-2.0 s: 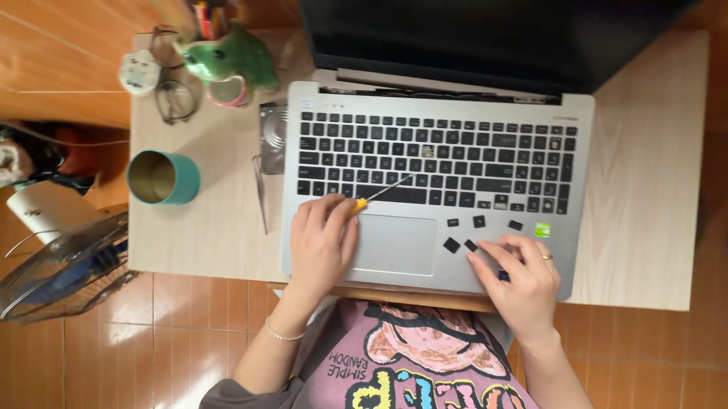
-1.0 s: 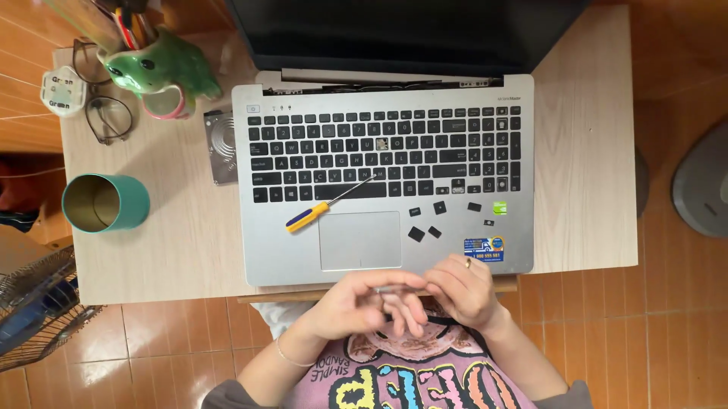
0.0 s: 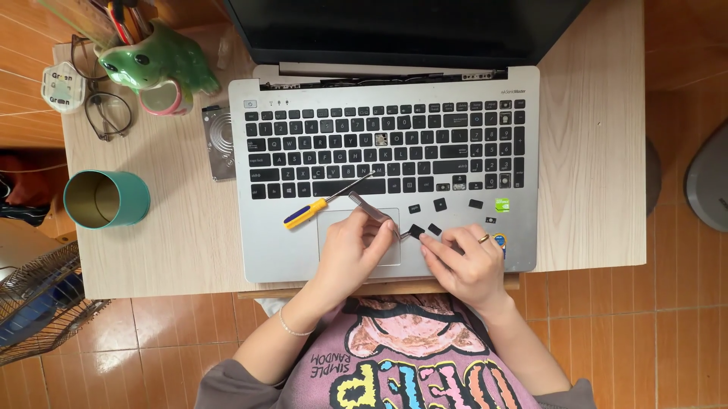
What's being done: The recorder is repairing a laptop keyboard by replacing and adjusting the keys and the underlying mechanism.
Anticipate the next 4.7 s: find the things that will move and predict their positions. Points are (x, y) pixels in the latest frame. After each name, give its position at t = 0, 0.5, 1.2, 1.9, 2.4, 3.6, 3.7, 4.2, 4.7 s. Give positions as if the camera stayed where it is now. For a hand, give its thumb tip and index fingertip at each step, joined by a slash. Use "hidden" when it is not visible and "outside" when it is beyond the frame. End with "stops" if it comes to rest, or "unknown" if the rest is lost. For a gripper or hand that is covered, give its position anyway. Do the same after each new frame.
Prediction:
curved metal tweezers: (375, 214) (405, 280) (392, 231) (409, 222) (426, 285) (384, 275) (374, 270) (350, 239) (357, 226)
left hand: (390, 225)/(386, 223) (397, 270)/(398, 257) (408, 239)/(406, 234) (420, 228)/(411, 225) (418, 285)/(423, 269) (388, 273)/(386, 264) (379, 267)/(375, 259) (344, 254)/(354, 240) (341, 255)/(352, 239)
right hand: (427, 246)/(425, 237) (439, 240)/(434, 231) (445, 243)/(446, 237) (444, 245)/(443, 240) (458, 254)/(452, 242) (448, 235)/(455, 236) (448, 233)/(456, 234) (478, 239)/(485, 229) (489, 235)/(500, 220)

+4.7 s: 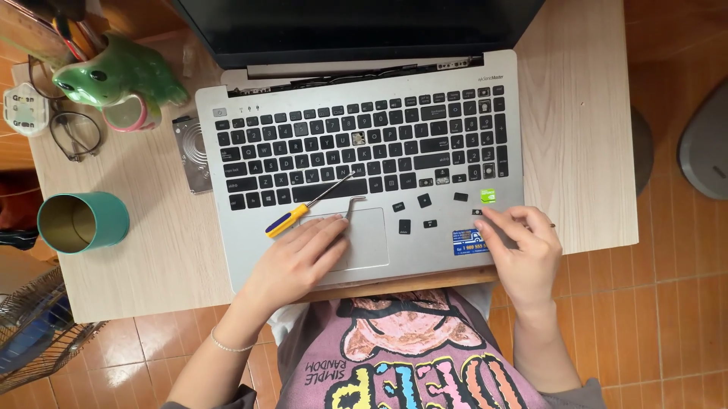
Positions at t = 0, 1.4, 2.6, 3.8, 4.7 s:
small black keycap: (461, 197) (460, 200) (453, 203) (479, 237) (489, 233)
left hand: (328, 257)/(339, 240) (328, 255)/(337, 240) (329, 255)/(340, 237) (421, 239)/(426, 223) (434, 221)/(431, 215)
right hand: (480, 224)/(489, 208) (464, 209)/(467, 199) (460, 211)/(462, 203) (487, 245)/(483, 244) (500, 239)/(501, 244)

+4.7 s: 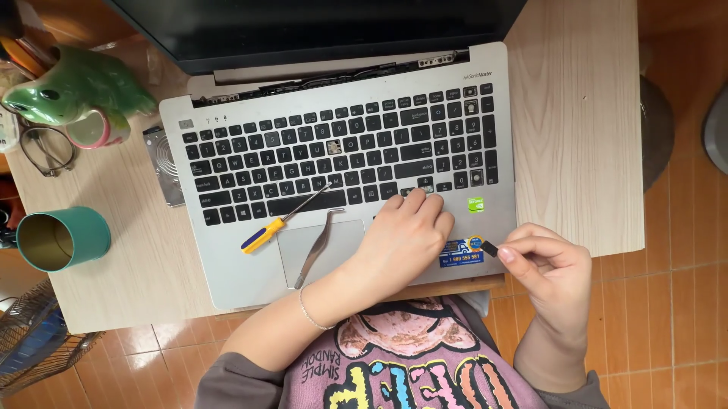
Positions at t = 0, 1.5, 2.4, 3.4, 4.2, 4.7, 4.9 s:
small black keycap: (489, 248) (538, 241) (488, 229) (427, 266) (441, 270) (442, 284) (443, 281)
small black key hinge clip: hidden hidden hidden hidden (404, 283) (405, 298) (406, 298)
left hand: (430, 234)/(428, 227) (459, 287)/(462, 251) (439, 297)/(448, 283) (398, 295)/(409, 274) (393, 282)/(399, 272) (391, 290)/(400, 286) (394, 290)/(398, 292)
right hand: (502, 252)/(503, 257) (549, 248)/(542, 254) (502, 231)/(499, 237) (418, 283)/(434, 254) (441, 284)/(451, 256) (441, 295)/(452, 270) (439, 294)/(453, 269)

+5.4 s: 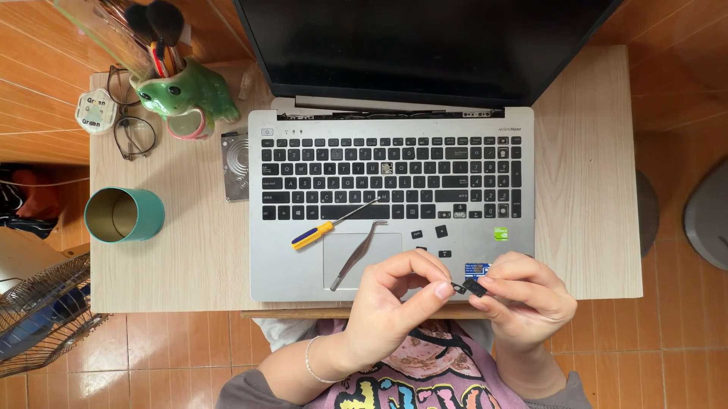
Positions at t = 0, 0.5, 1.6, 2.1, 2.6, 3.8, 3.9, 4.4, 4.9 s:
small black keycap: (474, 287) (466, 288) (462, 285) (463, 284) (463, 281) (463, 276) (464, 281) (462, 271) (460, 261)
left hand: (446, 291)/(444, 290) (453, 296)/(449, 293) (451, 289)/(450, 288) (452, 288)/(451, 284) (454, 286)/(450, 281) (444, 271)/(446, 256) (445, 272)/(449, 255) (445, 269)/(460, 256) (451, 257)/(456, 256)
right hand: (469, 298)/(486, 281) (462, 296)/(480, 281) (460, 293)/(475, 279) (459, 294)/(474, 279) (458, 290)/(472, 276) (474, 284)/(475, 280) (474, 285)/(474, 282) (459, 267)/(462, 266) (467, 269)/(468, 271)

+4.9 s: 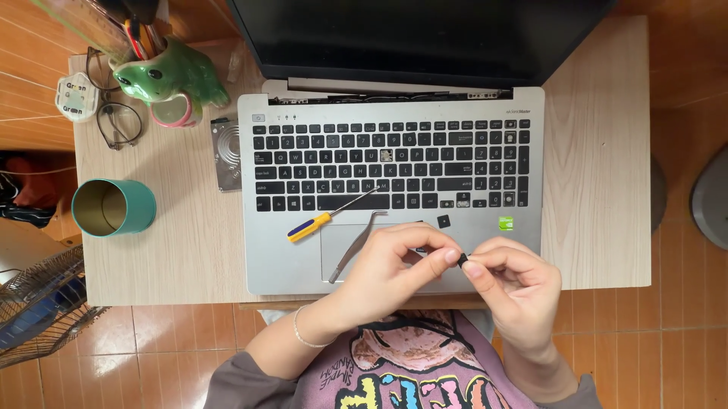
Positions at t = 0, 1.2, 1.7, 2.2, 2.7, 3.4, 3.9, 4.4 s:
small black keycap: (462, 259) (462, 269) (453, 278) (464, 283) (461, 264) (456, 254) (443, 253) (455, 195)
left hand: (452, 257)/(457, 255) (458, 285)/(444, 288) (452, 290)/(437, 294) (457, 295)/(443, 291) (450, 273)/(447, 263) (445, 259)/(447, 244) (433, 250)/(436, 244) (447, 194)/(449, 190)
right hand: (469, 266)/(470, 268) (471, 270)/(472, 276) (465, 282)/(462, 285) (469, 277)/(471, 291) (477, 261)/(472, 275) (465, 261)/(469, 262) (449, 258)/(457, 252) (473, 216)/(475, 205)

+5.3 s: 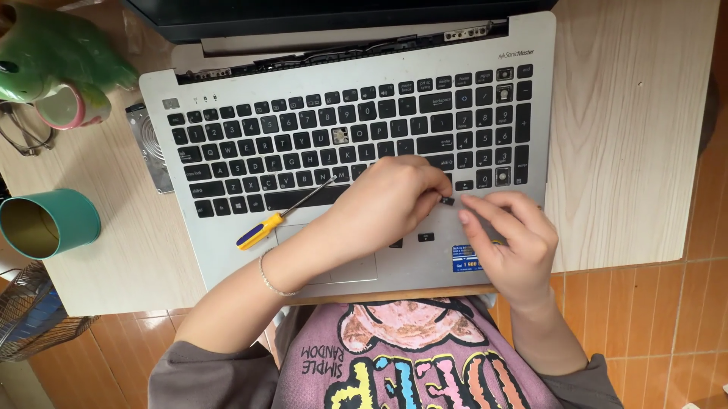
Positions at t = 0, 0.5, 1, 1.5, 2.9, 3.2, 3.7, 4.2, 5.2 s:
small black keycap: (447, 201) (462, 225) (452, 193) (449, 185) stops
left hand: (434, 195)/(443, 191) (454, 219)/(457, 203) (445, 196)/(447, 186) (437, 178)/(439, 169) (436, 173)/(416, 163) (376, 196)/(366, 194) (326, 227)/(321, 223) (297, 232)/(294, 228) (293, 225)/(290, 223)
right hand: (462, 211)/(468, 198) (462, 236)/(467, 233) (487, 212)/(490, 200) (472, 199)/(472, 188) (466, 202)/(455, 186) (465, 204)/(457, 180) (461, 211)/(453, 173) (463, 214)/(446, 189) (446, 185)/(449, 184)

